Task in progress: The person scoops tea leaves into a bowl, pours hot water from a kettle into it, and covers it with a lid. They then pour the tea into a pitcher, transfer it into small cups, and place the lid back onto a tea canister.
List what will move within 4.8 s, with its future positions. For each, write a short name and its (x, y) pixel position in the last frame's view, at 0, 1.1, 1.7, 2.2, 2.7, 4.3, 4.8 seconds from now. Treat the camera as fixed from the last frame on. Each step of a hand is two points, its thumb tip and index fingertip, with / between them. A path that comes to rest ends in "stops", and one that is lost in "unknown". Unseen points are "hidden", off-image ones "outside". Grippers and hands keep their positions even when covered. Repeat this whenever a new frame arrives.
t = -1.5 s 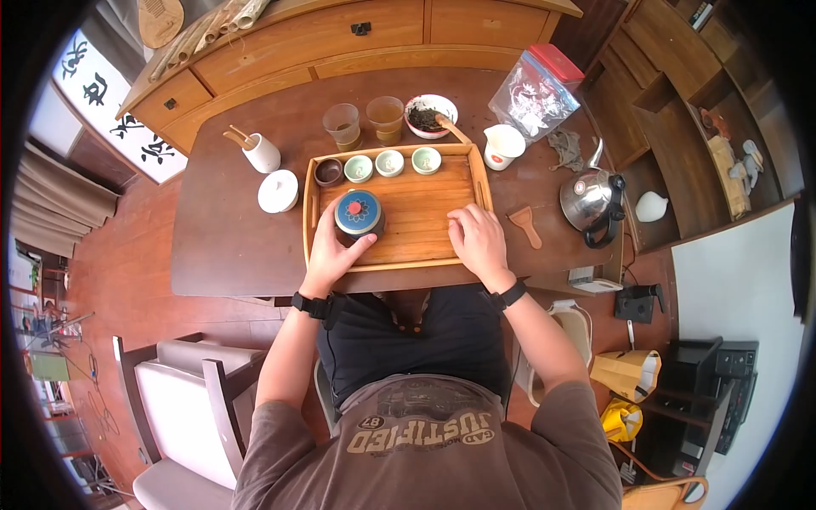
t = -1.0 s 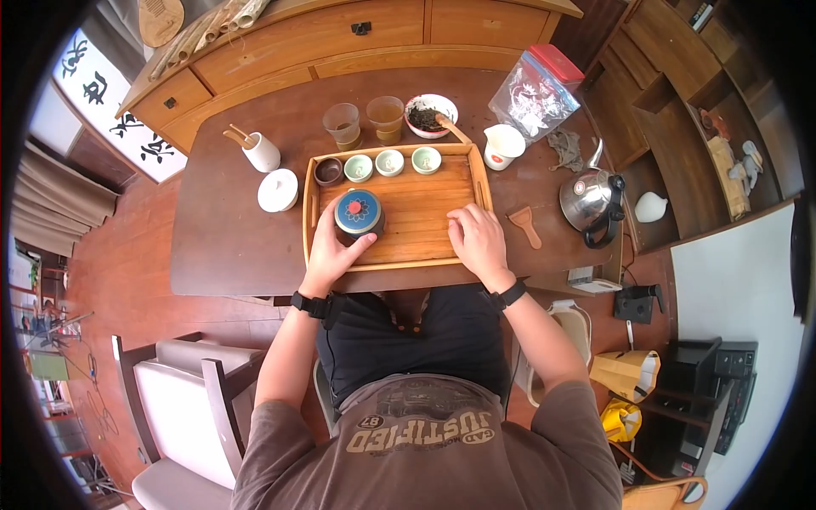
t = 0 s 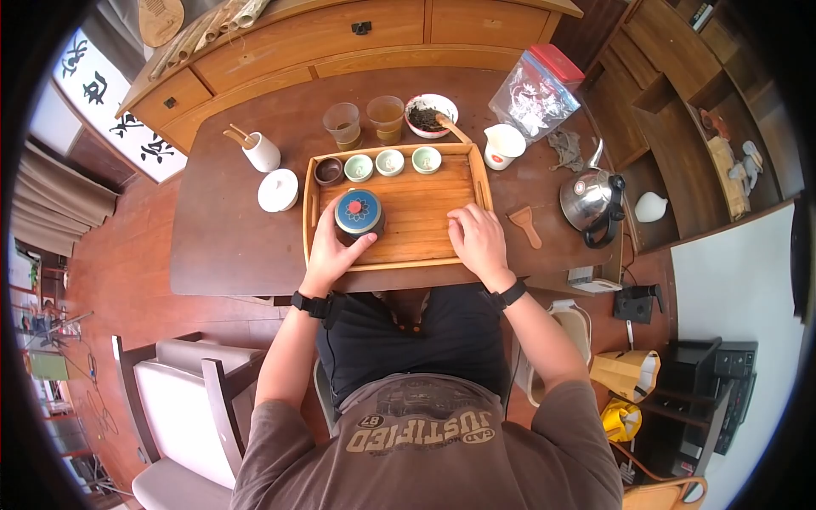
blue lid with red knob: (357, 209) (398, 196) (413, 204) stops
dark ceramic pitcher with white interior: (361, 227) (404, 217) (412, 224) stops
left hand: (375, 236)/(346, 195) (415, 227)/(388, 186) (426, 235)/(403, 189) (425, 234)/(387, 177) (428, 225)/(405, 177) (416, 226)/(405, 216) (415, 233)/(411, 225)

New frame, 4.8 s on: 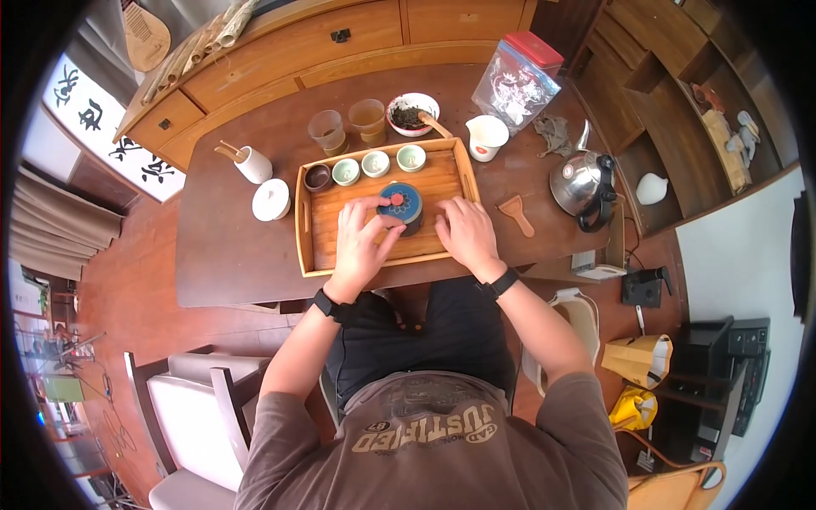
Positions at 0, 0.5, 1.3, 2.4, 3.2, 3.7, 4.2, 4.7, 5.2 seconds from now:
blue lid with red knob: (399, 201) (400, 201) (399, 201) (398, 200) (396, 200) (397, 201) (398, 200) (350, 168) (372, 195)
left hand: (400, 230)/(394, 222) (391, 221)/(383, 217) (396, 224)/(387, 207) (412, 221)/(387, 188) (410, 221)/(387, 192) (411, 223)/(392, 196) (408, 220)/(390, 191) (346, 184)/(339, 168) (382, 210)/(361, 184)

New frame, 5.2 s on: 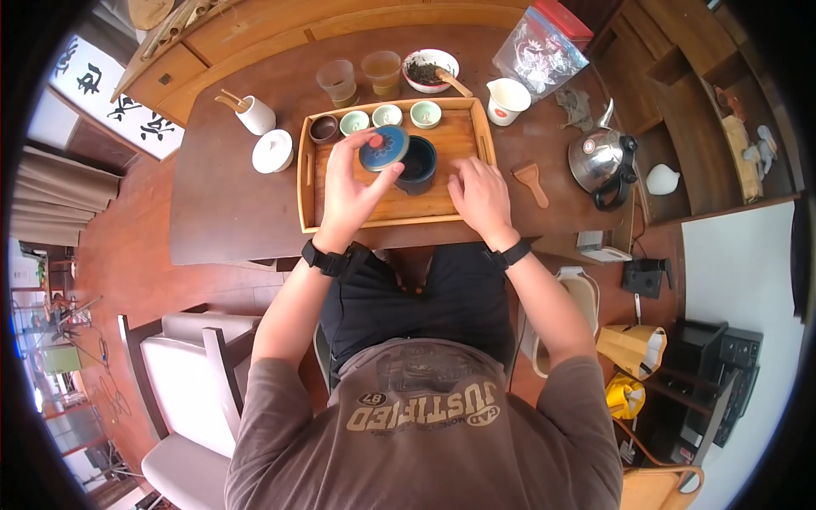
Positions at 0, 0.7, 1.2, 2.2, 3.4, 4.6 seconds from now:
blue lid with red knob: (384, 147) (352, 185) hidden hidden (355, 183) (355, 183)
blue ceramic tea infuser cup: (417, 159) (417, 159) (417, 159) (412, 139) (417, 57) (406, 40)
left hand: (394, 164)/(372, 135) (362, 200)/(344, 181) (375, 161)/(364, 171) (417, 168)/(397, 106) (423, 84)/(417, 30) (414, 60)/(400, 17)
right hand: (455, 178)/(456, 168) (453, 178)/(456, 168) (452, 180)/(456, 170) (445, 152)/(448, 139) (458, 41)/(461, 51) (478, 72)/(475, 75)

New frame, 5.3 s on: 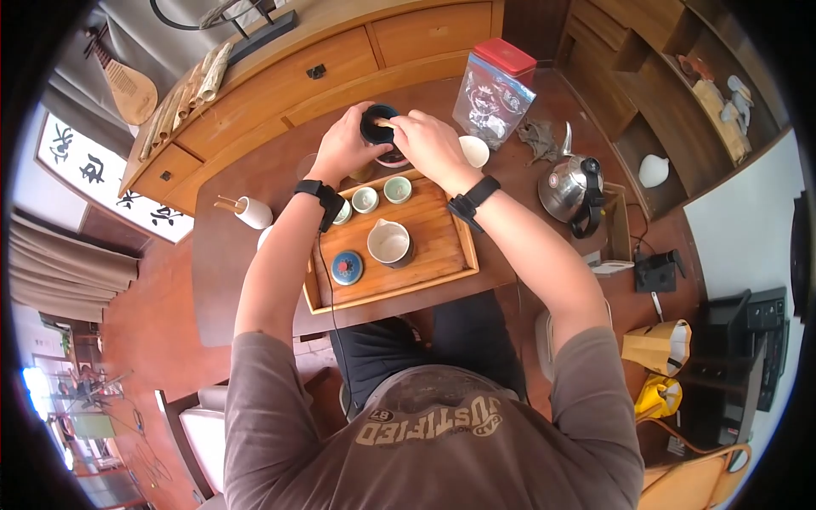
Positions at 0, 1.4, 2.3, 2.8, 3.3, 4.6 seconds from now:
right hand: (397, 132)/(396, 127) (394, 119)/(401, 120) (404, 115)/(406, 119) (405, 124)/(401, 118) (406, 122)/(401, 115) (412, 145)/(403, 128)

